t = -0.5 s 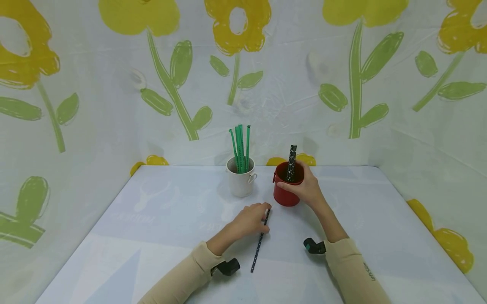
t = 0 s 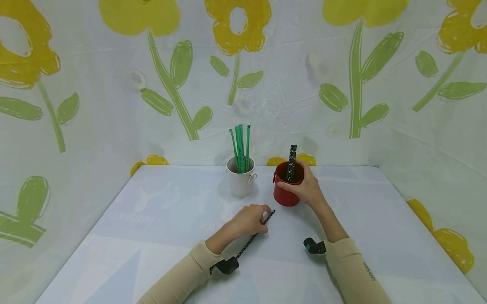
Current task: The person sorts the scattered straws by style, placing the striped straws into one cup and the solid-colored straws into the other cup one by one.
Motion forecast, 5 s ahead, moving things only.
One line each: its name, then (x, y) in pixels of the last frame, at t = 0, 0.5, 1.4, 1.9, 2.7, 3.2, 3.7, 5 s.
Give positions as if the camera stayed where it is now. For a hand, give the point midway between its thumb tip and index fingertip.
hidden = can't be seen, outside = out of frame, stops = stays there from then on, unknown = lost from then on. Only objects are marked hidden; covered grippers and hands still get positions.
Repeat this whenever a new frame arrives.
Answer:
black patterned straw: (253, 238) (253, 230) (256, 216) (260, 207) (272, 183) (276, 150) (282, 157) hidden
left hand: (268, 223) (267, 219) (266, 207) (266, 199) (272, 173) (276, 143) (282, 147) (279, 163)

